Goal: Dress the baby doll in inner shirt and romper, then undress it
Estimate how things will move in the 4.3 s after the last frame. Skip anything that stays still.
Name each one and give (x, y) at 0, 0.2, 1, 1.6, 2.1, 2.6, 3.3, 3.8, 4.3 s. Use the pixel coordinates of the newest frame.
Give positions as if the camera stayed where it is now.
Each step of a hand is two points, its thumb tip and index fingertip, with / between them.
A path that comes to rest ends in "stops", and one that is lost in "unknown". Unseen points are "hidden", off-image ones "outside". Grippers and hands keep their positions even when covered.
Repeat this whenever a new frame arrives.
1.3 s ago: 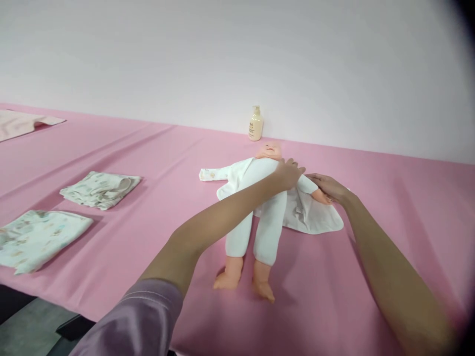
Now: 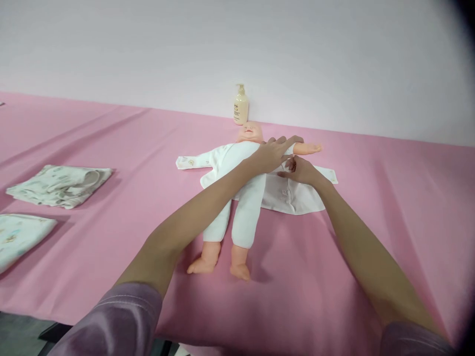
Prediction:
left hand: (291, 155)/(299, 143) (287, 154)/(301, 141) (285, 168)/(288, 161) (289, 166)/(290, 161) (276, 161)/(280, 150) (225, 152)/(223, 148) (220, 152)/(221, 152) (196, 157)/(190, 163) (188, 150)/(183, 156)
right hand: (280, 174)/(289, 168) (293, 171)/(296, 165) (312, 164)/(311, 160) (303, 166)/(311, 162) (284, 167)/(288, 165) (272, 156)/(267, 155) (274, 160)/(270, 163) (290, 164)/(298, 177) (304, 164)/(312, 173)

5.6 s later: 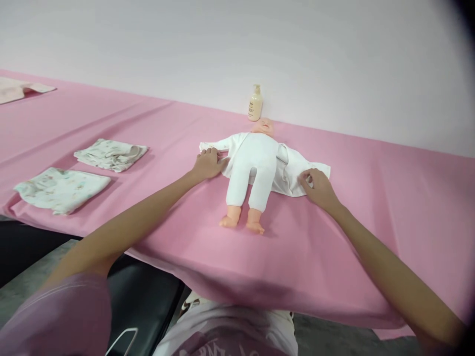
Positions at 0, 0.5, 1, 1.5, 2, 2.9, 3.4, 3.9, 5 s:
left hand: (229, 160)/(220, 160) (205, 156)/(200, 152) (239, 135)/(232, 140) (248, 134)/(238, 137) (223, 139)/(219, 144) (214, 137)/(208, 139) unknown
right hand: (298, 178)/(300, 180) (306, 182)/(317, 182) unknown

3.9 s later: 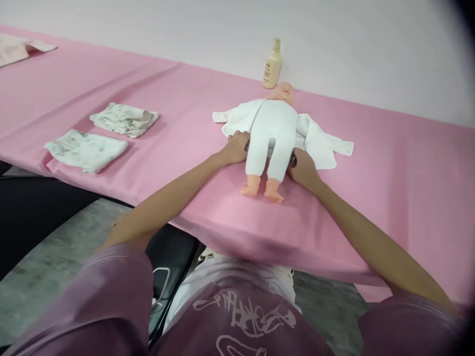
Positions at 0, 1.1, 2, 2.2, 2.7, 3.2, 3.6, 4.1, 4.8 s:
right hand: (286, 165)/(288, 161) (292, 164)/(296, 164) (304, 157)/(312, 157) (303, 157)/(310, 157) (304, 158)/(311, 157) (304, 157)/(311, 157) (309, 154)/(314, 154) (312, 123)/(315, 131) (295, 115)/(300, 120)

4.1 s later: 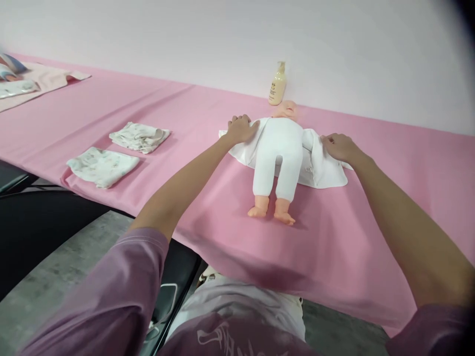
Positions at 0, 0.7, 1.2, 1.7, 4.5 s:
left hand: (257, 123)/(251, 126) (270, 119)/(268, 126) (271, 121)/(261, 126) (255, 110)/(252, 113) unknown
right hand: (319, 138)/(323, 146) (301, 130)/(307, 134) (306, 131)/(309, 137) (329, 133)/(327, 134) (248, 343)/(261, 350)

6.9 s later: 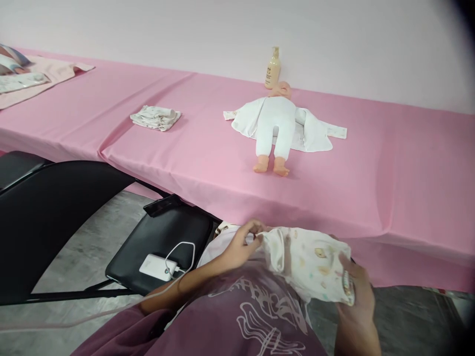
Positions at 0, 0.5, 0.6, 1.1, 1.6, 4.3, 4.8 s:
white baby garment with colorful print: (310, 263) (307, 260) (305, 261) (310, 260) (324, 250) (311, 267) (298, 276)
left hand: (265, 233)/(263, 235) (291, 270)/(294, 229) (308, 280)/(308, 230) (306, 252)/(305, 238) (299, 227)/(296, 218) (294, 243)/(311, 247) (281, 287)/(295, 274)

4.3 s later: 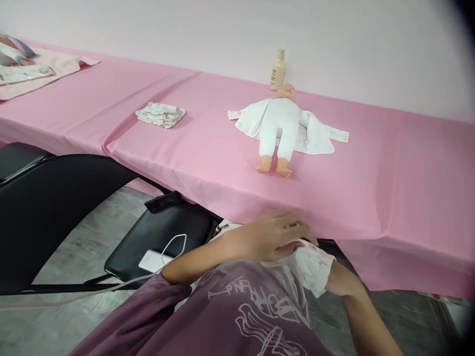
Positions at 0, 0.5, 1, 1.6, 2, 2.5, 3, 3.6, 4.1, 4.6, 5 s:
white baby garment with colorful print: (312, 266) (298, 275) (296, 258) (313, 249) (298, 248) (286, 252) (281, 251) (289, 251) (292, 248) (298, 251) (305, 249)
left hand: (295, 242)/(312, 246) (282, 284)/(296, 271) (283, 284)/(298, 259) (301, 274)/(294, 237) (294, 279)/(304, 238) (311, 254)/(306, 240) (295, 265)/(299, 247) (288, 262)/(279, 235) (279, 266)/(277, 235) (280, 278)/(275, 248) (282, 275)/(287, 252)

